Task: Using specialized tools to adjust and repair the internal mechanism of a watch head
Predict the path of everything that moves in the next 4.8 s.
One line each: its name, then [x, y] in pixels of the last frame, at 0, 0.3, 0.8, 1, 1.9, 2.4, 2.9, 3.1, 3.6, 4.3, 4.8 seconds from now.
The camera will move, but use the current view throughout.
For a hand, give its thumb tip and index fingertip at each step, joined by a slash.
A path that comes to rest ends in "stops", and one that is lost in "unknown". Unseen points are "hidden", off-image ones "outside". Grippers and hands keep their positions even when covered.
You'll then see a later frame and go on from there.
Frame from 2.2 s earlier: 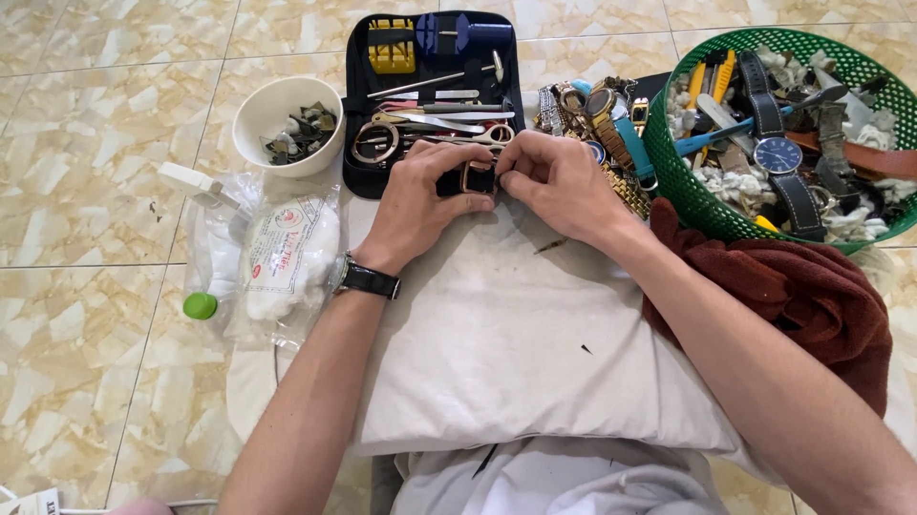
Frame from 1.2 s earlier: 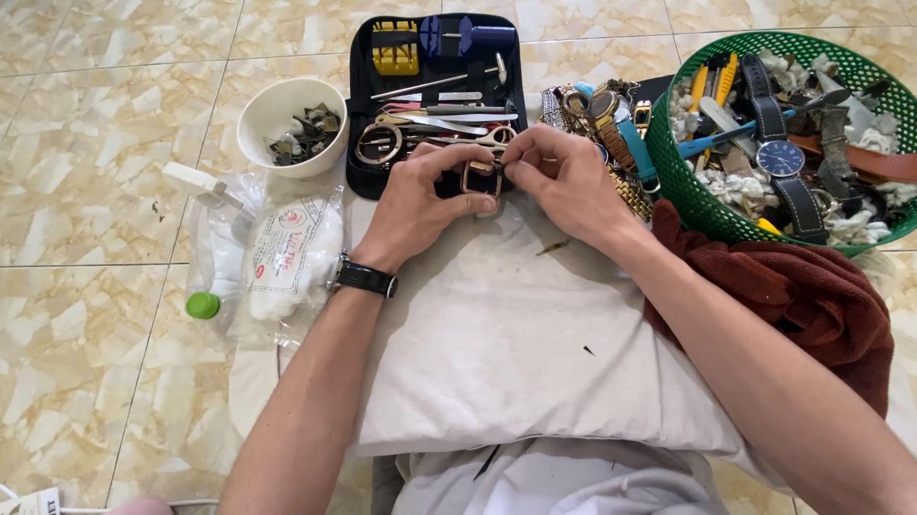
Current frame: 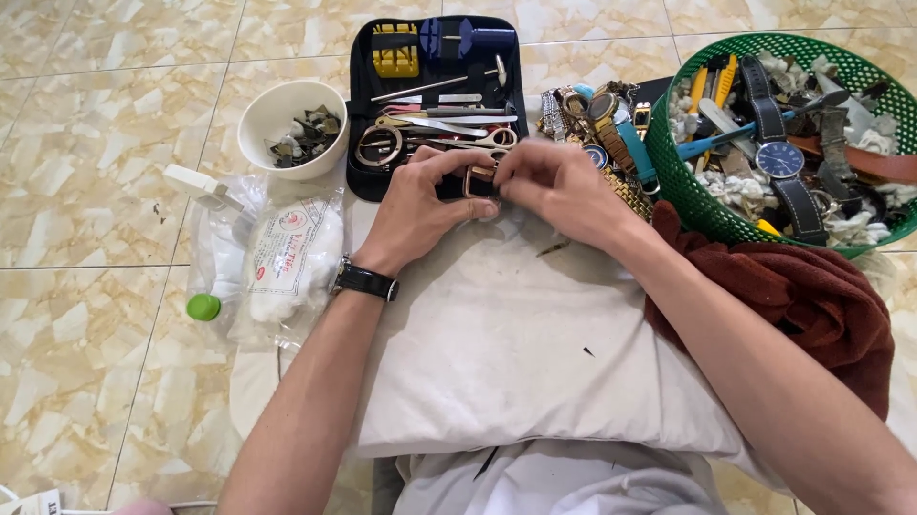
rose-gold rectangular watch case: [483, 182] [487, 184] [489, 164] [488, 168] [495, 190] stops
small dark piece of sandpaper: [505, 161] [506, 160] [512, 159] [507, 167] [493, 189] [489, 201] hidden hidden hidden hidden hidden
left hand: [500, 216]/[490, 164] [504, 214]/[494, 163] [487, 168]/[487, 140] [497, 196]/[490, 139] [499, 219]/[495, 164] [488, 216]/[484, 172] stops
right hand: [508, 186]/[496, 185] [513, 164]/[509, 152] [515, 163]/[513, 154] [512, 167]/[510, 155] [506, 199]/[493, 190] [501, 204]/[495, 197] [492, 204]/[486, 197] [492, 204]/[486, 198] [495, 204]/[491, 202] [499, 201]/[494, 202] [503, 202]/[493, 199]

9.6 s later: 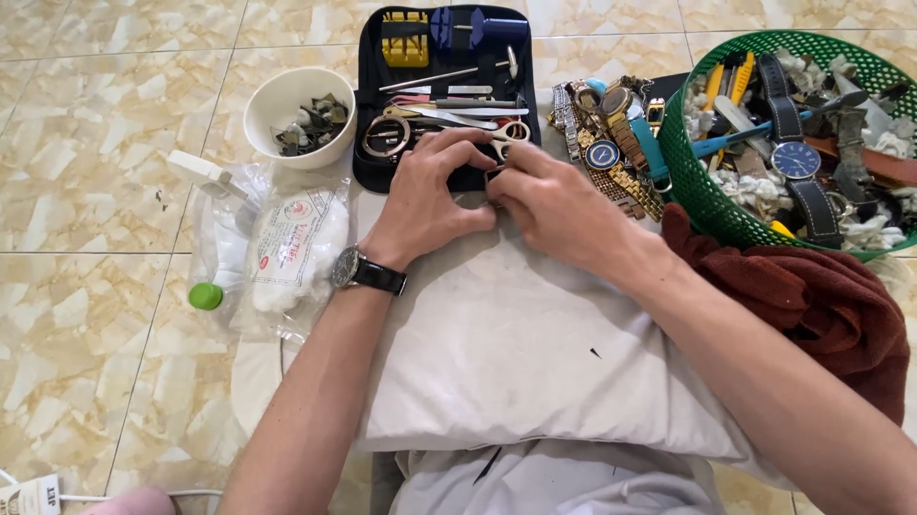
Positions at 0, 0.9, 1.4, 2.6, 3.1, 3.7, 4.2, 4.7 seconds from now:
right hand: [500, 198]/[494, 196] [513, 195]/[504, 197] [528, 169]/[523, 164] [524, 178]/[517, 169] [510, 180]/[515, 173] stops

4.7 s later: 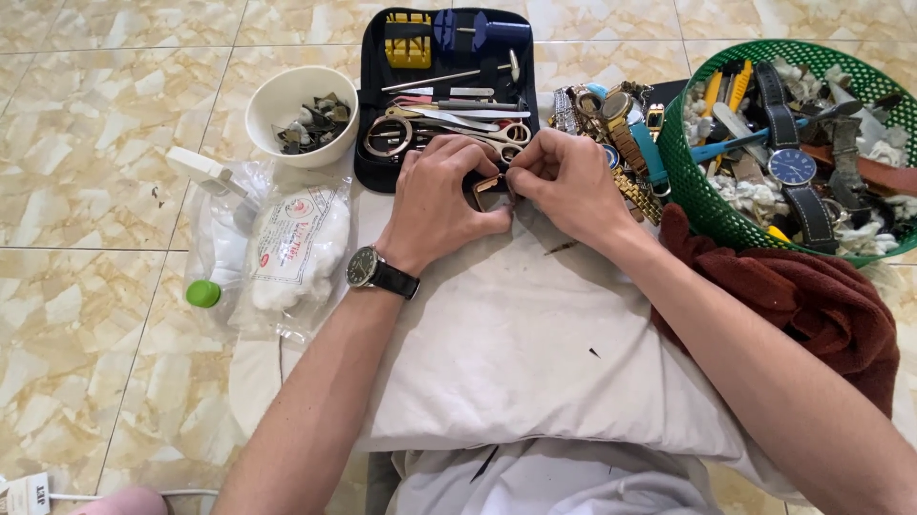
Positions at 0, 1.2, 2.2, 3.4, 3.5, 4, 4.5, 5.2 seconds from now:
rose-gold rectangular watch case: [491, 193] [491, 192] [493, 195] [495, 194] [495, 193] [494, 193] [496, 176] [506, 180]
left hand: [511, 212]/[493, 180] [516, 211]/[496, 180] [517, 215]/[497, 182] [517, 213]/[498, 183] [519, 212]/[499, 181] [520, 214]/[498, 182] [512, 199]/[504, 157] [474, 124]/[474, 144]
right hand: [517, 180]/[516, 173] [513, 189]/[518, 180] [513, 181]/[516, 174] [516, 182]/[519, 174] [515, 195]/[521, 188] [514, 181]/[517, 174] [551, 151]/[546, 144] [522, 171]/[531, 167]

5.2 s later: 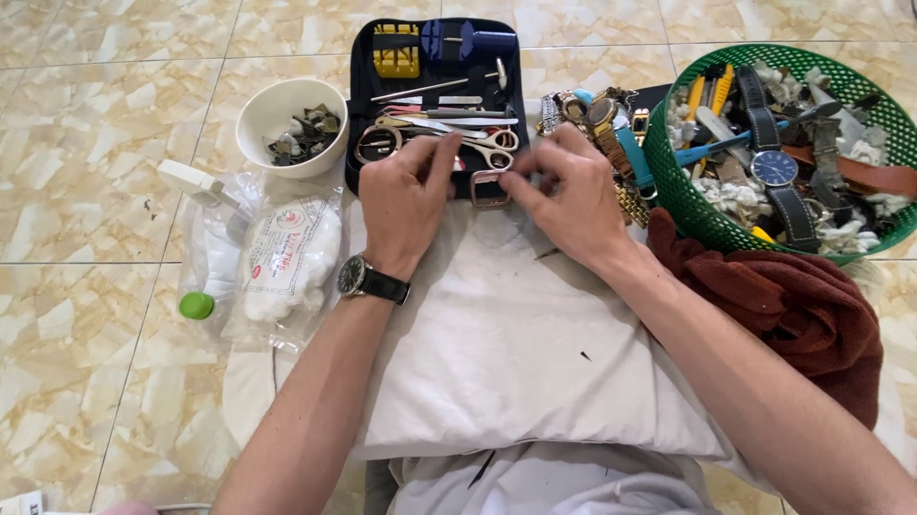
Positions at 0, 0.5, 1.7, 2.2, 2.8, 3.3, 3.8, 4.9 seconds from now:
rose-gold rectangular watch case: [490, 189] [493, 192] [488, 202] [490, 204] [491, 204] [493, 207] [496, 209] [489, 205]
yellow slotted holder block: [396, 51] [396, 51] [393, 63] [398, 67] [400, 76] [386, 74] [393, 79] [412, 80]
left hand: [456, 136]/[457, 155] [452, 147]/[438, 105] [414, 82]/[369, 62] [415, 66]/[387, 53] [424, 91]/[389, 64] [410, 66]/[389, 63] [409, 65]/[392, 66] [460, 61]/[415, 63]
right hand: [505, 180]/[514, 175] [503, 191]/[506, 176] [498, 202]/[500, 190] [500, 202]/[505, 196] [502, 197]/[507, 193] [502, 196]/[510, 194] [500, 207]/[513, 189] [489, 213]/[498, 187]

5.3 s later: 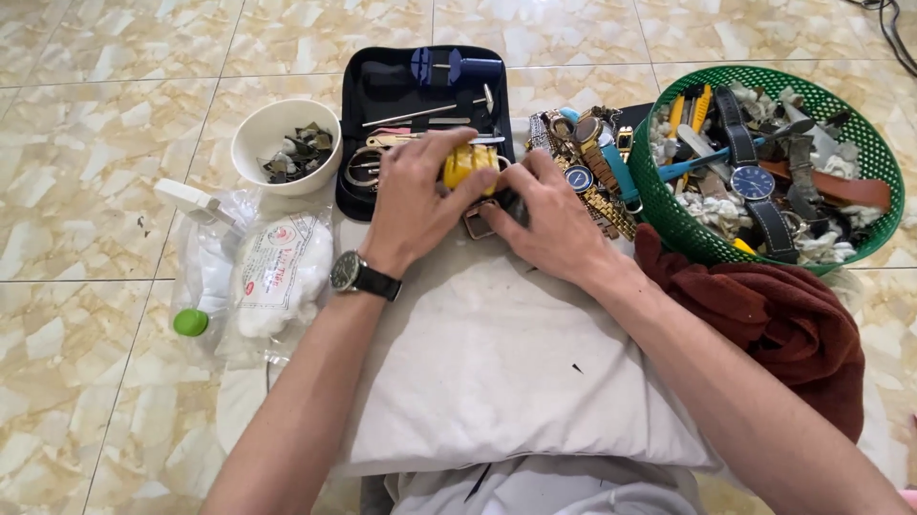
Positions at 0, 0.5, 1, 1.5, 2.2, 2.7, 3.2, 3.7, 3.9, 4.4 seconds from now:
rose-gold rectangular watch case: [481, 220] [490, 213] [499, 205] [518, 184] [490, 218] stops
yellow slotted holder block: [470, 169] [472, 199] [469, 228] [475, 228] [489, 231] stops
small dark piece of sandpaper: [513, 209] [511, 198] [515, 192] [519, 186] [534, 187] [543, 187] [546, 194] [531, 192] [525, 190] [509, 187]
left hand: [495, 175]/[477, 134] [496, 214]/[475, 170] [505, 254]/[472, 208] [505, 268]/[471, 204] [505, 263]/[479, 204] [510, 263]/[486, 185] [497, 242]/[487, 202] [497, 236]/[483, 204] [492, 233]/[482, 195] [492, 235]/[487, 195]
right hand: [488, 208]/[495, 189] [500, 216]/[503, 187] [496, 227]/[497, 183] [507, 200]/[517, 160] [527, 181]/[529, 168] [534, 188]/[536, 173] [536, 195]/[538, 184] [542, 186]/[543, 180] [535, 183]/[539, 179] [518, 191]/[518, 180]

